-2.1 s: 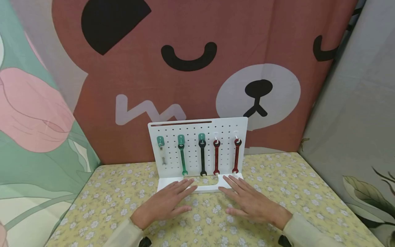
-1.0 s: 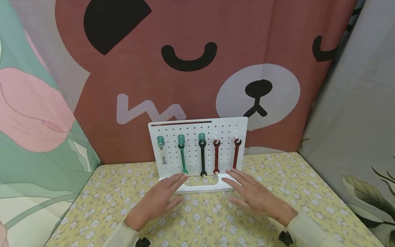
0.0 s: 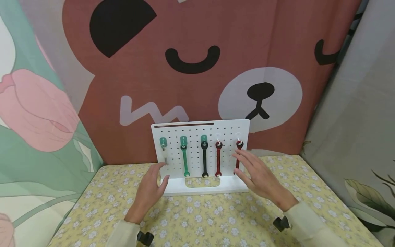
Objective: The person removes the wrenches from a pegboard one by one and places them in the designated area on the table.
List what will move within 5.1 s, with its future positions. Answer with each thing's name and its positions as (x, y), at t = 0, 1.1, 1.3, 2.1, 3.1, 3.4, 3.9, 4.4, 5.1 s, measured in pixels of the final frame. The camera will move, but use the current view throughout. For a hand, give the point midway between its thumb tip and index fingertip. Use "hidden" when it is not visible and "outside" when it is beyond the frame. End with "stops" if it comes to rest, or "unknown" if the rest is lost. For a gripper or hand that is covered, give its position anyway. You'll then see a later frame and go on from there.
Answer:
small silver wrench: (165, 156) (165, 156) (165, 156) (166, 157) (166, 161) (166, 161) (166, 162) (165, 162) (153, 181)
left hand: (168, 170) (165, 164) (165, 163) (169, 161) (169, 162) (169, 163) (169, 164) (167, 163) (155, 182)
right hand: (236, 163) (246, 126) stops

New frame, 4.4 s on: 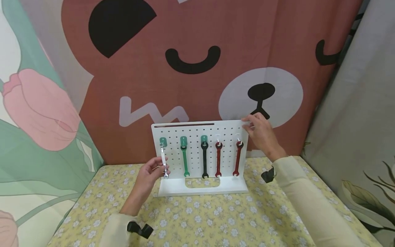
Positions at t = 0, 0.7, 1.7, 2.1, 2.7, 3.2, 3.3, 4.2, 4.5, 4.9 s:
small silver wrench: (164, 162) (153, 181) (155, 188) (156, 188) hidden hidden hidden hidden hidden hidden
green wrench: (185, 161) (185, 161) (185, 161) (185, 161) (185, 161) (185, 161) (185, 161) (185, 167) (183, 168) (184, 170)
left hand: (167, 163) (155, 182) (157, 189) (157, 189) (177, 171) (188, 163) (188, 163) (187, 170) stops

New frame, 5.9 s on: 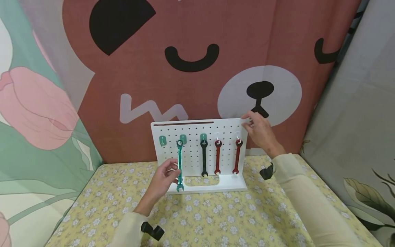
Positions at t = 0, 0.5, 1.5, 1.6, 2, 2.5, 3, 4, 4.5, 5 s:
green wrench: (180, 166) (160, 169) (143, 185) (143, 186) (146, 189) stops
black wrench: (204, 158) (204, 158) (204, 158) (204, 158) (204, 158) (204, 158) (204, 158) (206, 160) (205, 163) (205, 166)
left hand: (182, 167) (163, 169) (145, 183) (145, 184) (148, 189) (147, 189) (160, 179) (207, 159) (207, 161) (208, 163)

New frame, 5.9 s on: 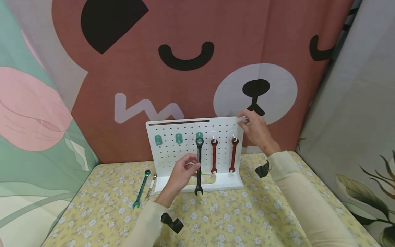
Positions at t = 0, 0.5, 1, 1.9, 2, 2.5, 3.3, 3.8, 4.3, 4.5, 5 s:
black wrench: (199, 167) (182, 181) (160, 193) (127, 194) (126, 195) stops
left hand: (202, 163) (185, 175) (165, 184) (130, 187) (128, 188) (126, 188) (129, 188) (165, 181) (208, 166) (215, 161) (220, 163)

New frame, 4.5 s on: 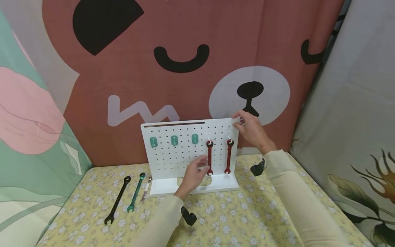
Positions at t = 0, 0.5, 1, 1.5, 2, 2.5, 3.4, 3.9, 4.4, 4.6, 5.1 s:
red wrench: (210, 158) (211, 160) (211, 162) (212, 164) (208, 166) (183, 181) (115, 194) (109, 193) (105, 199) (105, 199) hidden
left hand: (211, 163) (216, 164) (215, 161) (215, 160) (212, 160) (186, 174) (120, 182) (114, 185) (111, 191) (110, 193) unknown

